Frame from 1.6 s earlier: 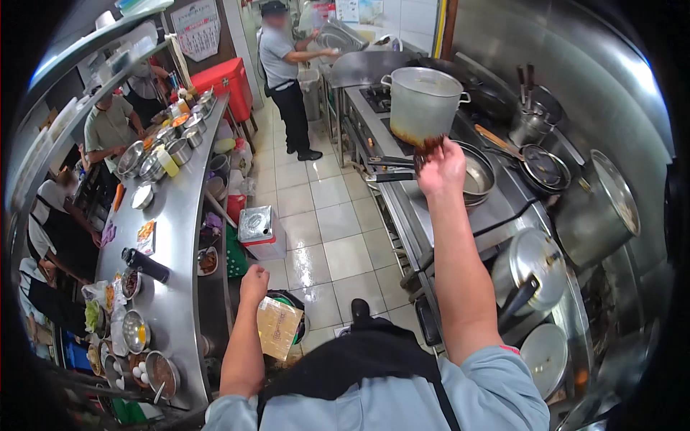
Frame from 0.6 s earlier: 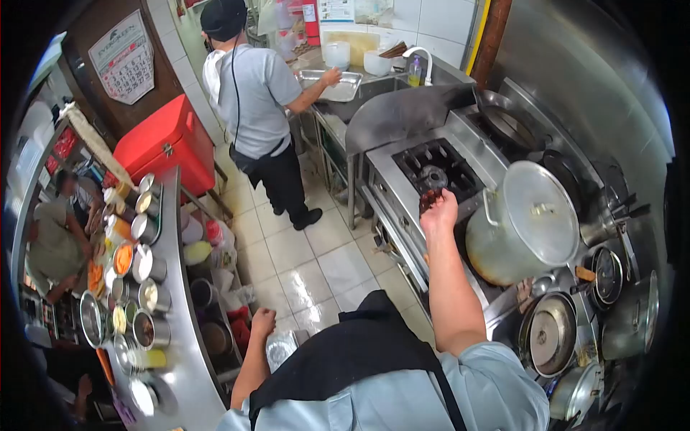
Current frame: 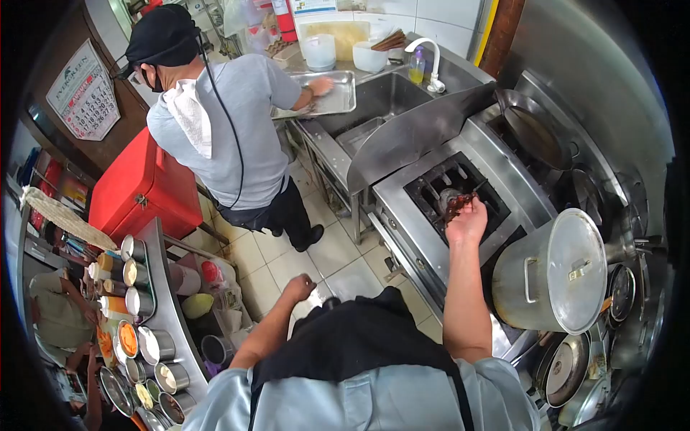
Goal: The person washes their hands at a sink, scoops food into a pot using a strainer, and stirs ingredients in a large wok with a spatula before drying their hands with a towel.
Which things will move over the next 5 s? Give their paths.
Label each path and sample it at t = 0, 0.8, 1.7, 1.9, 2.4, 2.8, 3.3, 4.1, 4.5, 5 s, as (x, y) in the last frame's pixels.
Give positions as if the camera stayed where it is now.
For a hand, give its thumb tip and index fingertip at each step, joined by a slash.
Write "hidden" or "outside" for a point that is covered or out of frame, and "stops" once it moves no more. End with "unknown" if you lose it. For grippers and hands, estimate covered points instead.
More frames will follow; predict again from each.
left hand: (316, 285)/(310, 286) (289, 209)/(283, 211) (445, 80)/(441, 89) (445, 82)/(442, 88) (407, 91)/(411, 96) (399, 78)/(404, 84) (398, 85)/(405, 93) (410, 93)/(412, 99) (403, 95)/(410, 98) (411, 89)/(413, 92)
right hand: (475, 198)/(472, 194) (492, 186)/(490, 181) (486, 150)/(485, 149) (488, 133)/(488, 131) (416, 77)/(415, 78) (403, 85)/(401, 85) (421, 97)/(419, 96) (410, 97)/(404, 98) (400, 94)/(400, 92) (414, 93)/(411, 91)

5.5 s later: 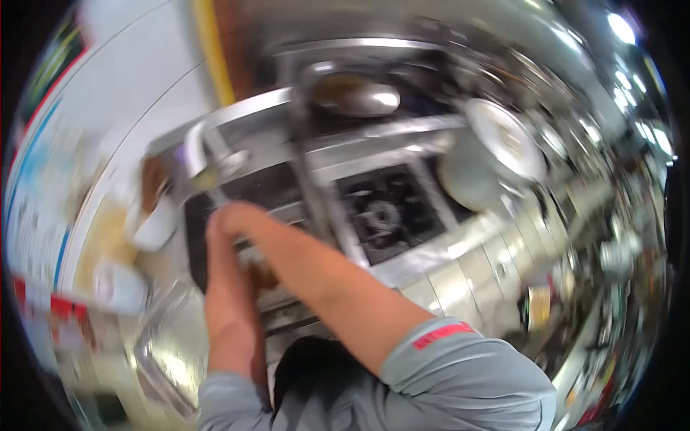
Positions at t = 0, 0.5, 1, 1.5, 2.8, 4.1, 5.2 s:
left hand: (237, 200)/(244, 202) (273, 253)/(259, 229) (574, 247)/(566, 233) (600, 191)/(594, 184) (605, 176)/(603, 175) (597, 182)/(597, 184) (606, 145)/(605, 141)
right hand: (219, 224)/(219, 221) (532, 273)/(518, 268) (557, 290)/(554, 286) (559, 308)/(557, 312) (600, 233)/(598, 236) (608, 150)/(608, 149) (612, 145)/(610, 144)

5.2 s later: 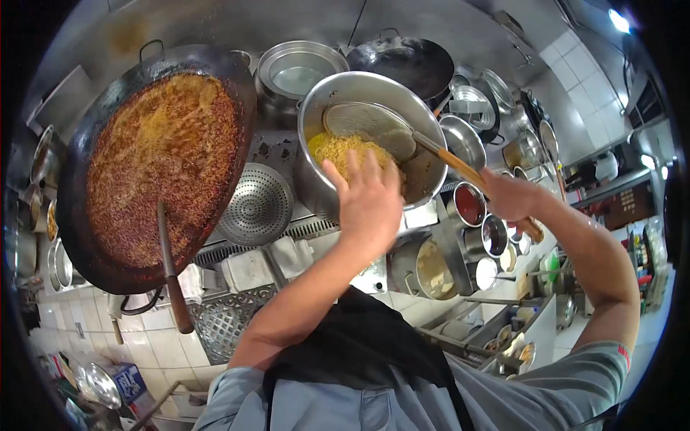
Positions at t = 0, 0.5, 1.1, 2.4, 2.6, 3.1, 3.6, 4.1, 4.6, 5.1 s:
mesh strainer with wooden handle: (388, 131) (396, 119) (394, 143) (228, 14) (68, 104) hidden (494, 207) (418, 145) (372, 153) (421, 158)
left hand: (404, 198)/(391, 163) (473, 127)/(460, 123) (470, 151)/(471, 138) outside outside outside/(157, 3) (528, 218)/(532, 209) (469, 150)/(461, 139) (458, 170)/(458, 164) (501, 199)/(509, 184)
right hand: (496, 205)/(490, 191) (527, 143)/(518, 140) (533, 110)/(525, 124) unknown

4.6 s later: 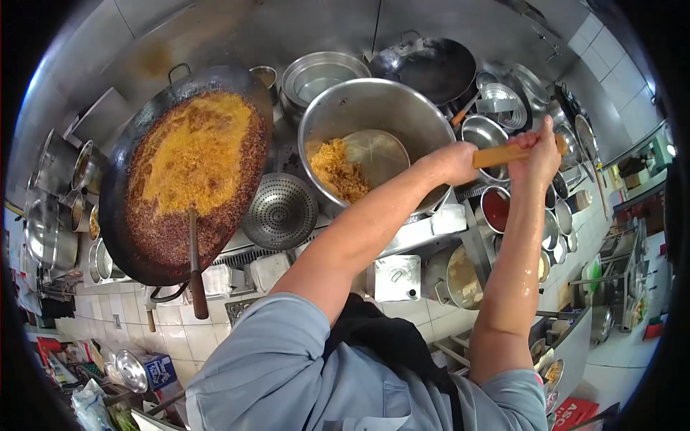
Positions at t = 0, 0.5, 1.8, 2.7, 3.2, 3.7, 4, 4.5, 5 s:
mesh strainer with wooden handle: (383, 159) (426, 163) (107, 152) (488, 139) (452, 161) (410, 164) (423, 140) (423, 122) (396, 159)
large steel stockpot: (374, 148) (374, 148) (374, 148) (374, 148) (370, 156) (376, 151) (384, 153) (381, 161) (382, 158)
left hand: (474, 173)/(475, 166) (519, 203)/(528, 186) (200, 30)/(185, 20) (456, 161)/(434, 143) (360, 205)/(341, 200) (337, 182)/(322, 172) (336, 177)/(329, 166) (332, 184)/(324, 170) (333, 178)/(327, 171)
right hand: (550, 118)/(540, 135) (614, 183)/(601, 192) unknown

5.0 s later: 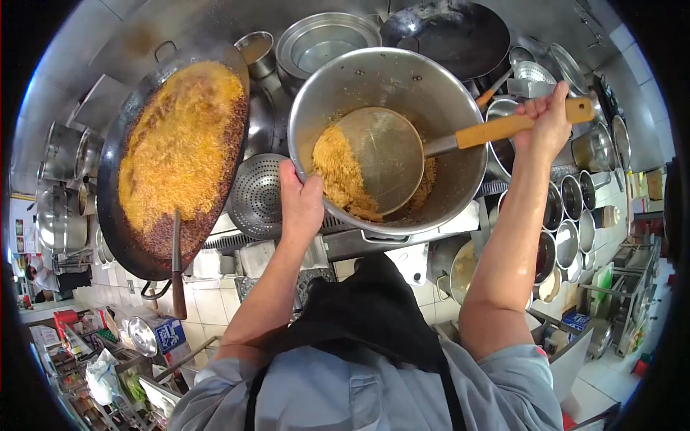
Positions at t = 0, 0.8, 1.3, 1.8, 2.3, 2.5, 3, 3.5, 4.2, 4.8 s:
mesh strainer with wooden handle: (394, 156) (415, 147) (441, 146) (442, 110) (139, 89) (87, 148) (368, 15) (423, 178) (357, 144) (220, 49)
left hand: (314, 177)/(308, 167) (363, 193)/(341, 161) (533, 230)/(559, 210) (564, 225)/(597, 214) (94, 72)/(77, 71) (53, 155)/(48, 176) unknown
right hand: (563, 81)/(549, 99) (627, 206)/(608, 214) (655, 268)/(638, 271) unknown

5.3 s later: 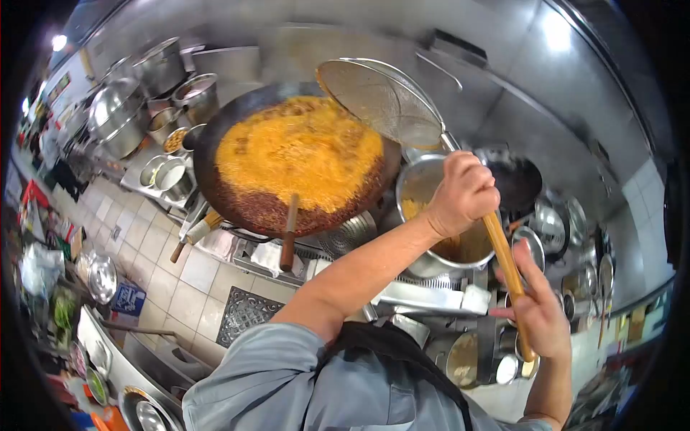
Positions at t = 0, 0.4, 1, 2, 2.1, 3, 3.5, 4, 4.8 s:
mesh strainer with wooden handle: (399, 110) (455, 218) (477, 201) (536, 251) stops
large steel stockpot: (442, 218) (442, 218) (443, 226) (453, 229) stops
long metal spatula with wooden handle: (290, 232) (290, 232) (290, 232) (290, 232) (290, 232) (274, 149) (279, 201) (283, 159) (308, 98)
left hand: (488, 195)/(485, 201) (449, 304)/(460, 283) (405, 239)/(394, 231) (323, 308)/(321, 303) (298, 312)/(295, 307) (196, 310)/(195, 308) (194, 318)/(193, 317) (199, 317)/(196, 315) (196, 309)/(192, 306)
right hand: (514, 307)/(517, 252) (457, 359)/(472, 336) (466, 352)/(473, 334) (523, 321)/(541, 306) (447, 326)/(465, 290) (294, 13)/(272, 46) (288, 184)/(288, 199) (287, 146)/(288, 159) (334, 64)/(327, 74)

